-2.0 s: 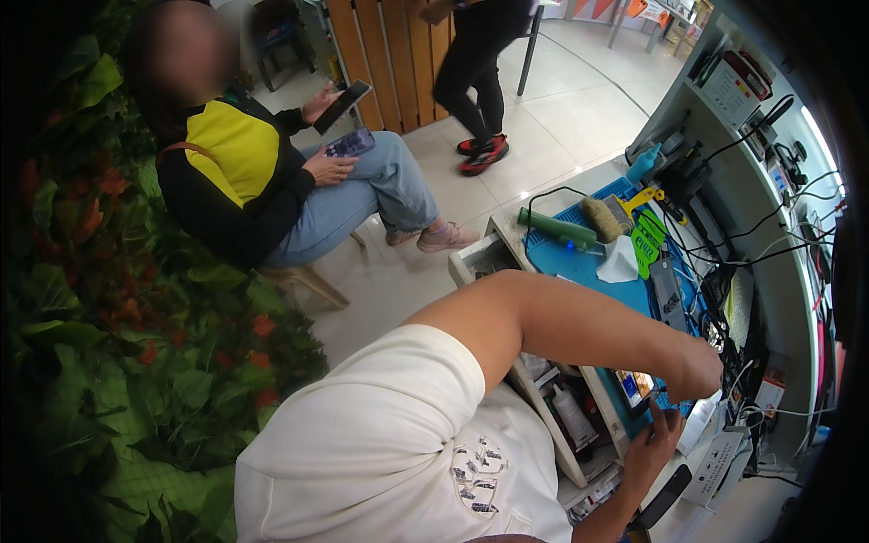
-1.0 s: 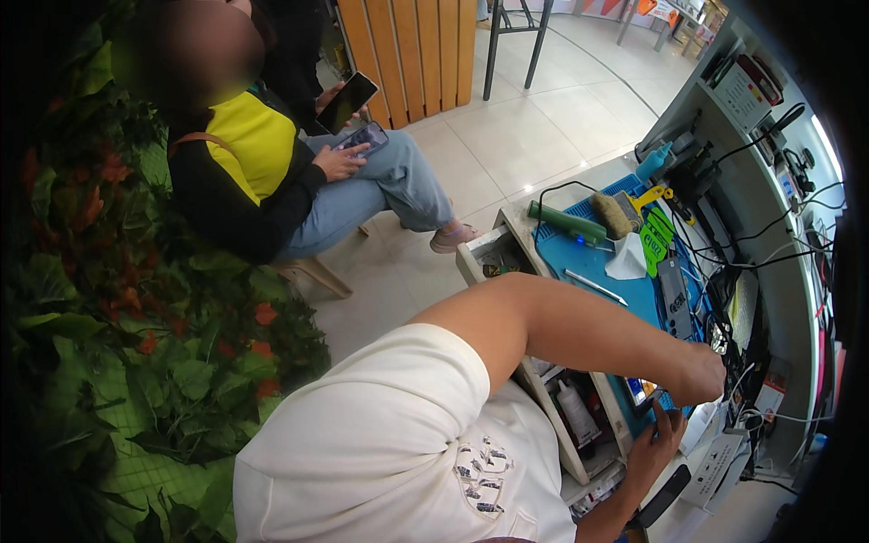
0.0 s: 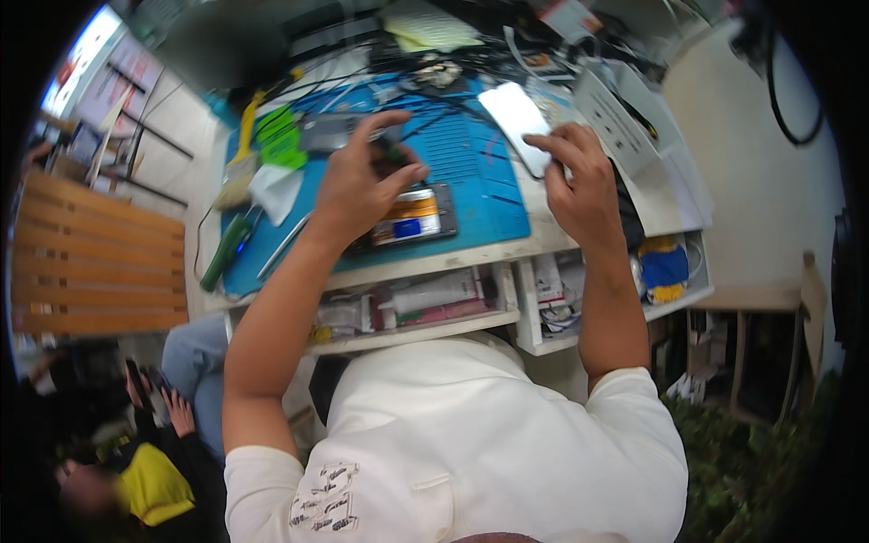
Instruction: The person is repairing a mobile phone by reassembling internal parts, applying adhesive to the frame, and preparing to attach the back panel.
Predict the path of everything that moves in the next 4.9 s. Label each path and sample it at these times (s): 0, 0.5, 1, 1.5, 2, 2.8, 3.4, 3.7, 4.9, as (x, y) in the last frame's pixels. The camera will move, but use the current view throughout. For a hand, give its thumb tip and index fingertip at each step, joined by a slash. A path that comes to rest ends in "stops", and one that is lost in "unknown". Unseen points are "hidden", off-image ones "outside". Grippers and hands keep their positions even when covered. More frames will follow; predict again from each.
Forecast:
green and black precision screwdriver: (395, 156) (505, 157) (457, 128) (414, 145) (416, 145) (445, 169) (443, 157) (501, 157) (398, 160)
left hand: (420, 172)/(409, 121) (515, 189)/(519, 110) (483, 153)/(448, 76) (448, 155)/(402, 107) (455, 157)/(410, 109) (450, 179)/(481, 160) (456, 187)/(475, 141) (514, 186)/(513, 108) (422, 173)/(389, 125)
right hand: (556, 164)/(531, 141) (573, 164)/(555, 144) (548, 177)/(530, 161) (494, 243)/(473, 240) (507, 229)/(479, 221) (559, 176)/(539, 166) (561, 176)/(540, 164) (558, 176)/(538, 163) (503, 226)/(474, 220)

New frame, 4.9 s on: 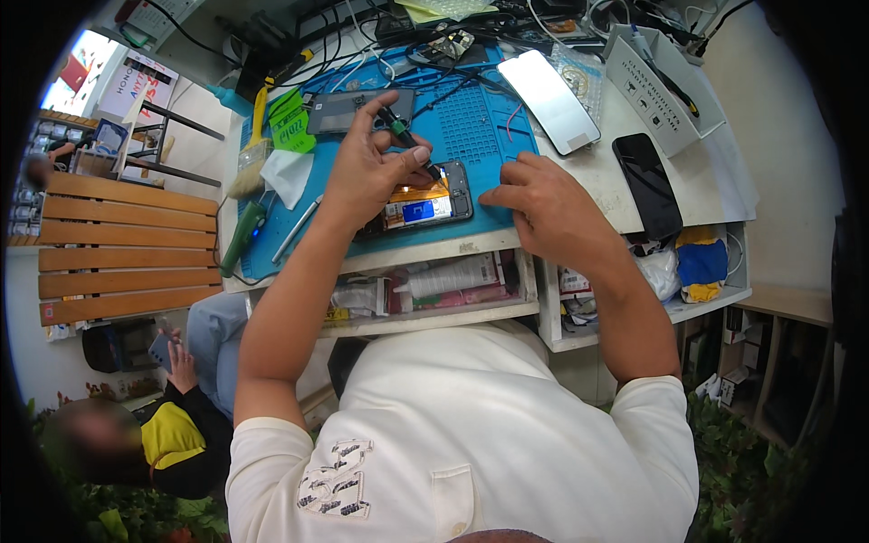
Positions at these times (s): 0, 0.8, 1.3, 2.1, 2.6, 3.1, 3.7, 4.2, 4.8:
green and black precision screwdriver: (405, 137) (405, 138) (405, 138) (402, 138) (402, 139) (402, 139) (404, 139) (419, 141) (419, 120)
left hand: (429, 151)/(395, 100) (430, 149)/(396, 101) (427, 150)/(393, 102) (425, 151)/(391, 100) (425, 153)/(392, 100) (425, 150)/(391, 99) (431, 158)/(393, 96) (448, 165)/(413, 95) (454, 147)/(406, 78)
right hand: (522, 207)/(489, 200) (527, 201)/(496, 192) (527, 201)/(497, 193) (526, 200)/(496, 194) (510, 213)/(475, 202) (506, 217)/(473, 203) (506, 217)/(473, 203) (508, 219)/(476, 205) (543, 192)/(504, 176)

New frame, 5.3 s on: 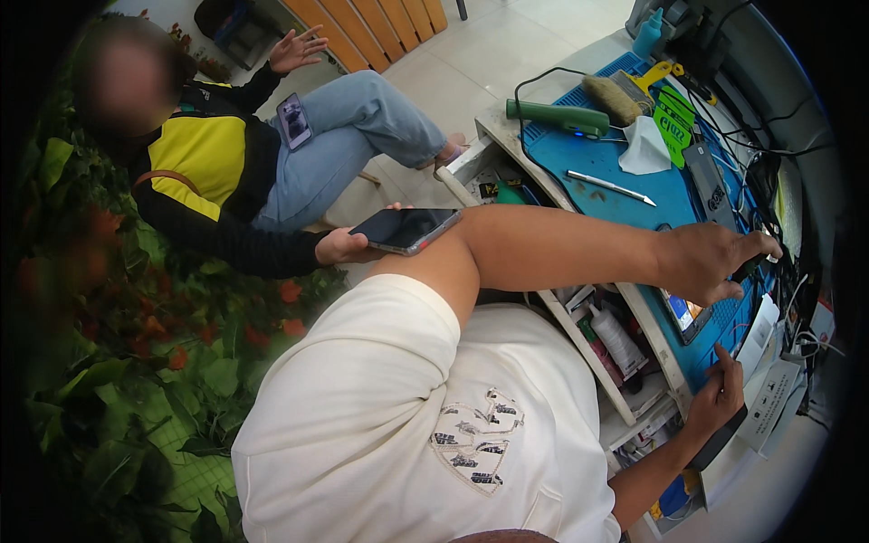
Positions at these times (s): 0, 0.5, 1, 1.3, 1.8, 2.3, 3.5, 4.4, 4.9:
green and black precision screwdriver: (748, 266) (716, 239) (714, 249) (715, 253) (716, 256) (708, 300) (715, 282) (717, 282) (714, 306)
left hand: (729, 299)/(765, 249) (724, 270)/(740, 212) (720, 286)/(731, 227) (720, 288)/(732, 230) (722, 291)/(736, 233) (694, 317)/(732, 299) (706, 304)/(745, 272) (707, 308)/(746, 273) (704, 323)/(723, 322)
right hand: (719, 373)/(720, 346) (684, 357)/(686, 335) (686, 358)/(684, 340) (690, 362)/(689, 344) (691, 361)/(689, 342) (696, 364)/(697, 344) (676, 353)/(682, 321) (671, 353)/(681, 323) (717, 367)/(723, 343)

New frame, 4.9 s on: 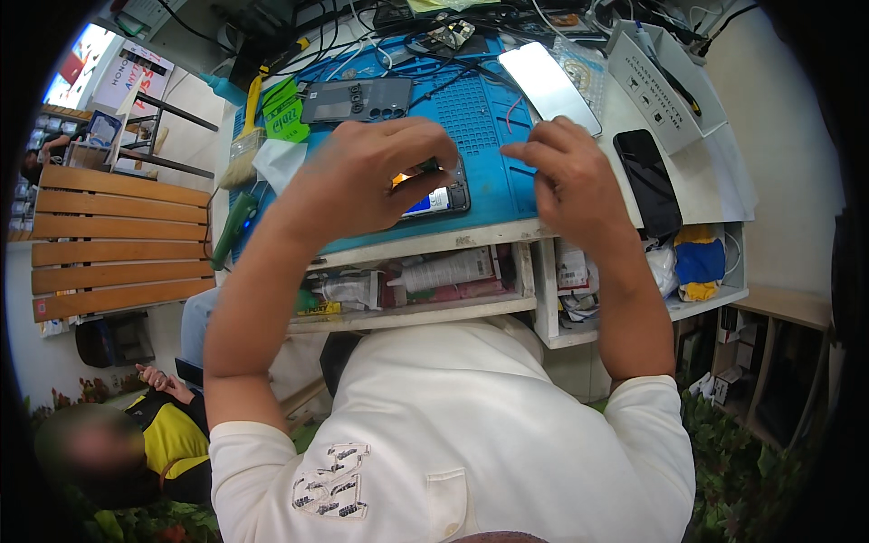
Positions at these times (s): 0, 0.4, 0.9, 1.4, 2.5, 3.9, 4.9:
green and black precision screwdriver: (424, 167) hidden hidden hidden (503, 123) (412, 135) (411, 138)
left hand: (444, 184)/(449, 160) (447, 166)/(475, 148) (449, 166)/(467, 147) (436, 179)/(482, 154) (526, 150)/(506, 100) (441, 152)/(410, 94) (442, 155)/(403, 92)
right hand: (544, 169)/(511, 152) (577, 149)/(549, 129) (579, 143)/(553, 127) (579, 144)/(547, 126) (558, 163)/(550, 147) (530, 184)/(534, 183) (532, 185)/(532, 184)

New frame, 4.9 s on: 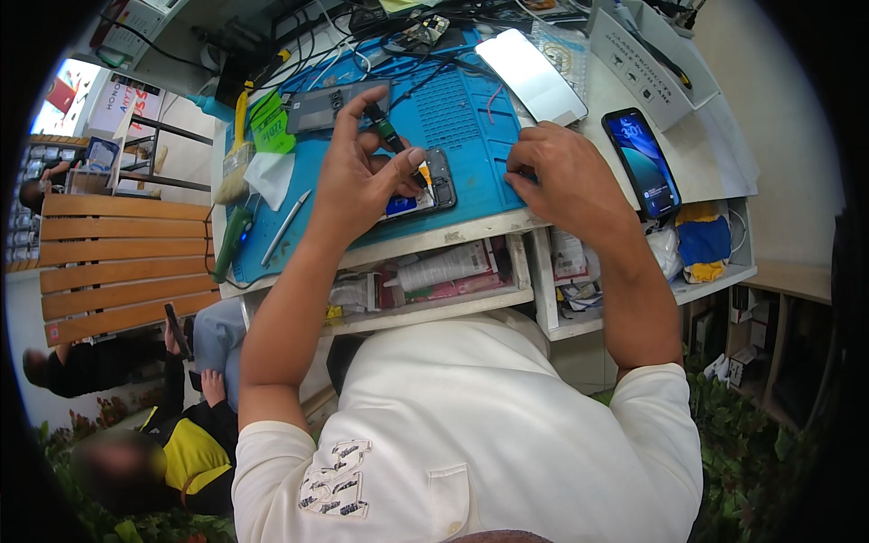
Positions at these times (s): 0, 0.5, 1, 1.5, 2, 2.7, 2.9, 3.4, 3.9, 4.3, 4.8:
green and black precision screwdriver: (392, 138) (383, 119) (382, 122) (393, 128) (396, 158) (389, 170) (399, 172) (412, 185) hidden hidden hidden
left hand: (423, 153)/(380, 93) (419, 135)/(357, 67) (422, 141)/(346, 65) (432, 149)/(353, 70) (422, 174)/(358, 105) (420, 189)/(381, 127) (428, 191)/(390, 130) (438, 198)/(419, 152) (425, 193)/(452, 166) (424, 190)/(464, 164) (414, 192)/(427, 171)
right hand: (521, 174)/(521, 173) (469, 195)/(474, 175) (464, 193)/(467, 183) (465, 193)/(469, 184) (455, 189)/(465, 184) (518, 141)/(504, 121) (523, 138)/(505, 117) (532, 130)/(514, 112) (541, 158)/(534, 147) (545, 153)/(543, 147) (648, 160)/(663, 142)

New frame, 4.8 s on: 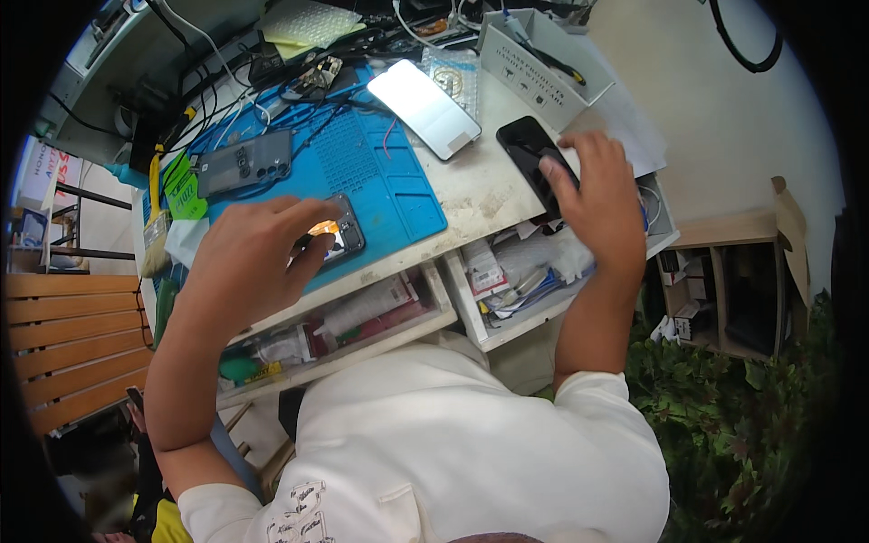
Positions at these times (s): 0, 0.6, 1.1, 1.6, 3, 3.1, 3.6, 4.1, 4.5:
green and black precision screwdriver: hidden hidden (289, 228) (390, 151) (296, 182) (295, 183) (293, 183) (294, 186) hidden
left hand: (326, 241)/(334, 219) (328, 237)/(344, 216) (338, 241)/(318, 200) (416, 182)/(384, 92) (322, 187)/(273, 147) (322, 188)/(274, 146) (322, 191)/(271, 146) (331, 195)/(275, 150) (344, 232)/(342, 206)
right hand: (549, 164)/(563, 144) (377, 252)/(381, 236) (427, 176)/(424, 170) (461, 156)/(463, 153) (397, 250)/(377, 239) unknown

